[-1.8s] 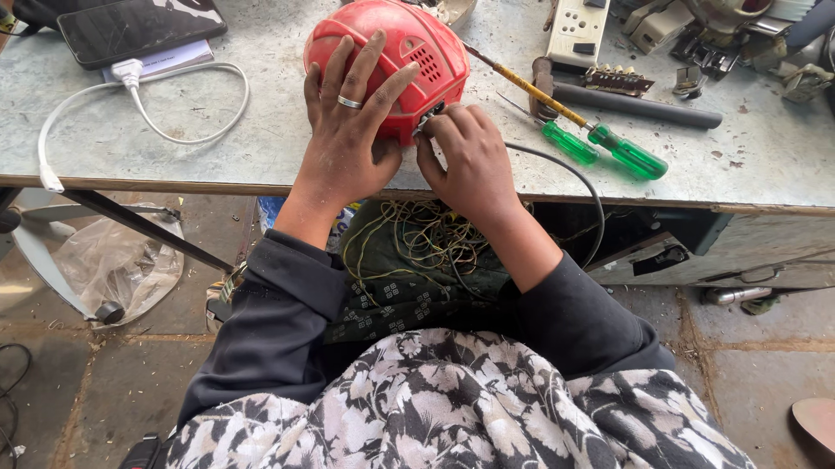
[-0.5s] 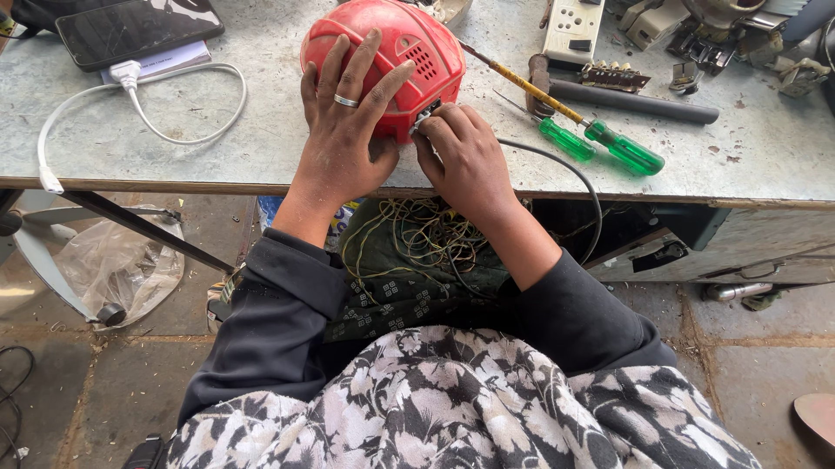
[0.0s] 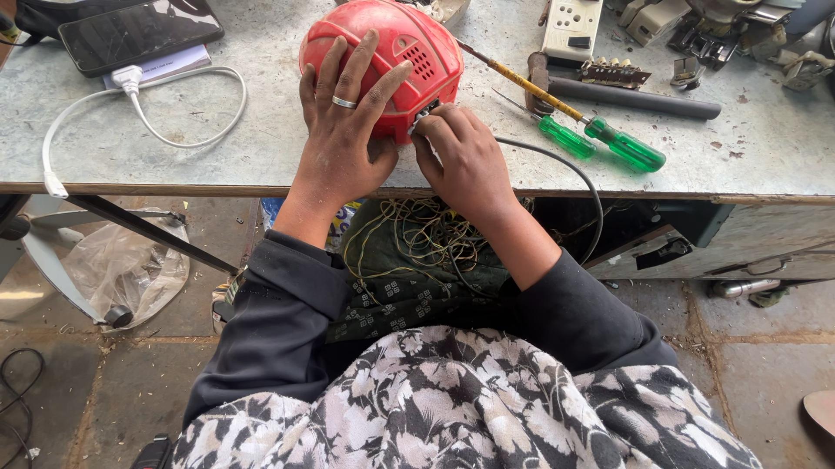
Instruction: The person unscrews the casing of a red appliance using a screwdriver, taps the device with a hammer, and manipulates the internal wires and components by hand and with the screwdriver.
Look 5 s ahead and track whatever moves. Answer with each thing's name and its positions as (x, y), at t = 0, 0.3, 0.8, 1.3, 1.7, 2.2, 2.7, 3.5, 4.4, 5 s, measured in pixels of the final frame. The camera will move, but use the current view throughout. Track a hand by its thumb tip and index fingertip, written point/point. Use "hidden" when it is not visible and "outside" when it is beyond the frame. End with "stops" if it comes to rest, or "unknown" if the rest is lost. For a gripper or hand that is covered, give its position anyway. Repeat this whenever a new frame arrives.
red plastic appliance: (381, 69) (383, 69) (381, 69) (382, 71) (384, 70) (387, 70) (376, 74) (363, 77) (376, 99) (382, 71)
left hand: (384, 140)/(409, 77) (386, 139)/(410, 75) (386, 139)/(409, 74) (385, 136)/(409, 76) (385, 137)/(410, 75) (393, 137)/(411, 77) (379, 145)/(396, 75) (369, 146)/(382, 75) (370, 145)/(379, 76) (393, 139)/(404, 73)
right hand: (417, 142)/(421, 129) (418, 140)/(423, 127) (417, 141)/(424, 130) (416, 141)/(423, 129) (423, 141)/(424, 128) (424, 140)/(431, 129) (427, 148)/(433, 137) (664, 141)/(648, 120) (750, 225)/(761, 224) (454, 108)/(459, 101)

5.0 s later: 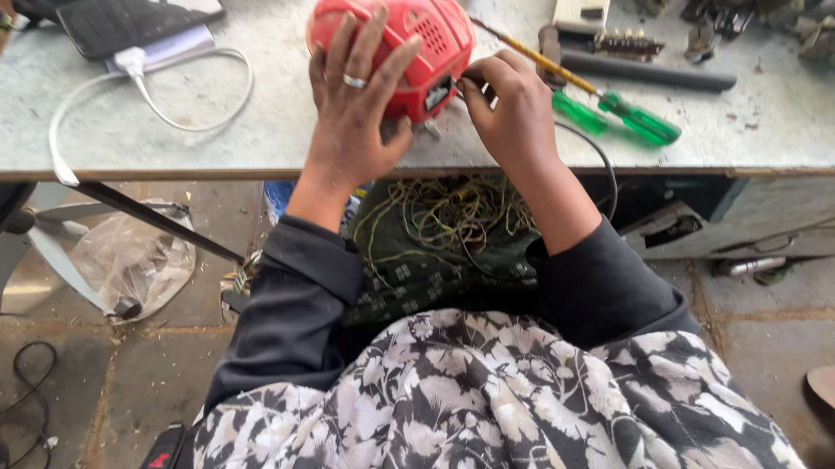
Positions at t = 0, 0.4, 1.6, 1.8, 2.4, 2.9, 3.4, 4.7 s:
left hand: (401, 121)/(413, 51) (409, 125)/(427, 49) (420, 129)/(420, 52) (425, 129)/(423, 53) (421, 132)/(419, 51) (413, 128)/(401, 46) (417, 128)/(412, 58) (426, 119)/(431, 77)
right hand: (463, 86)/(468, 79) (454, 98)/(459, 86) (435, 121)/(439, 98) (438, 120)/(449, 94) (433, 118)/(445, 105) (445, 131)/(453, 122) (459, 96)/(460, 78) (461, 92)/(459, 77)

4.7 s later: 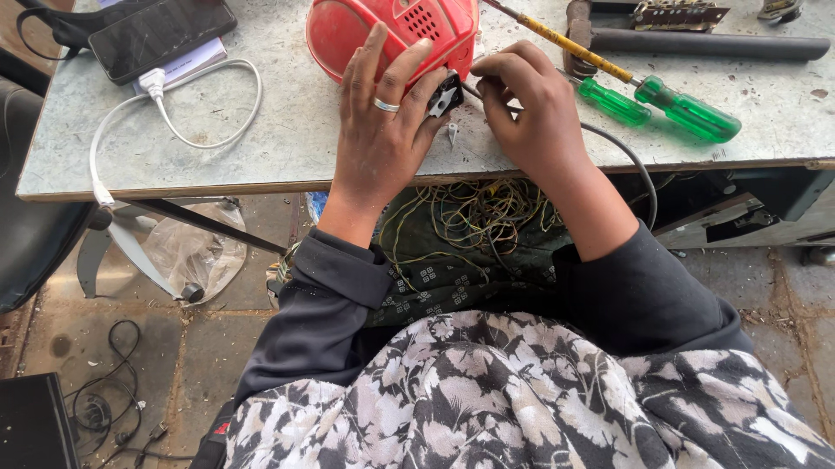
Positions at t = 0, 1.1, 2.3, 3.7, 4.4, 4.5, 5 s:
left hand: (444, 118)/(444, 75) (446, 119)/(432, 99) stops
right hand: (480, 87)/(477, 72) (464, 78)/(464, 65) (501, 88)/(474, 72) (495, 95)/(462, 70) stops

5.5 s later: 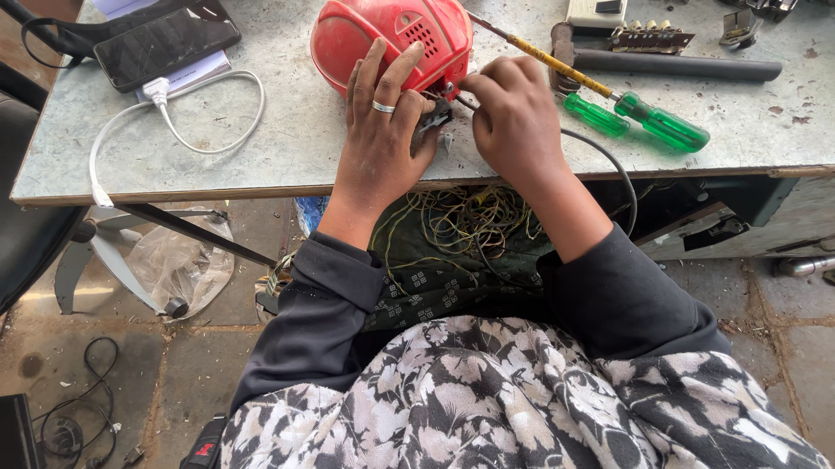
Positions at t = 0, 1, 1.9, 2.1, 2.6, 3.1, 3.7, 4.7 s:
small black and white switch: (436, 115) (434, 116) (435, 115) (433, 116) (437, 113) (436, 113) (438, 111) (464, 109)
left hand: (437, 129)/(426, 111) (434, 131)/(423, 110) (434, 130)/(422, 111) (432, 128)/(423, 110) (436, 128)/(425, 110) (440, 126)/(426, 109) (414, 96)/(429, 59) (427, 100)/(435, 59)
right hand: (482, 107)/(463, 84) (450, 97)/(452, 81) (446, 95)/(455, 84) (455, 93)/(462, 83) (457, 97)/(456, 79) (459, 91)/(462, 75) (424, 128)/(444, 83) (453, 128)/(468, 93)

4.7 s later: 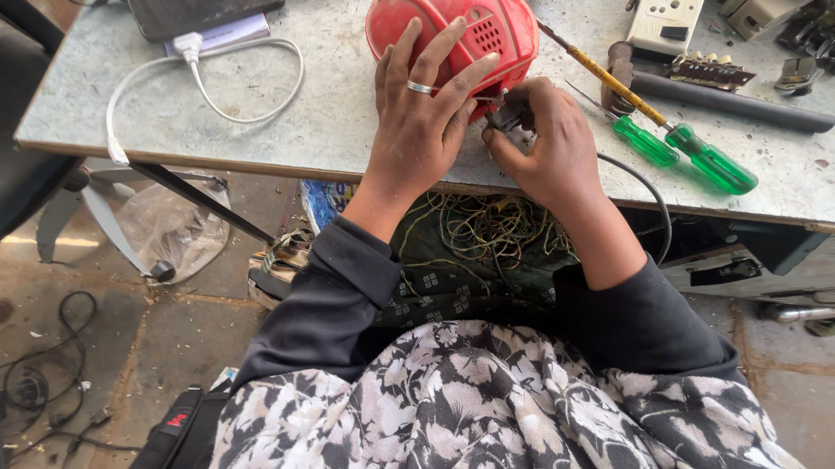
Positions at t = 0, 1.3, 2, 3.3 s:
left hand: (470, 102)/(489, 62) (477, 122)/(466, 110) (483, 132)/(506, 94) (488, 119)/(487, 54)
right hand: (491, 135)/(513, 102) (489, 130)/(515, 130) (501, 133)/(508, 114) (711, 97)/(726, 52)

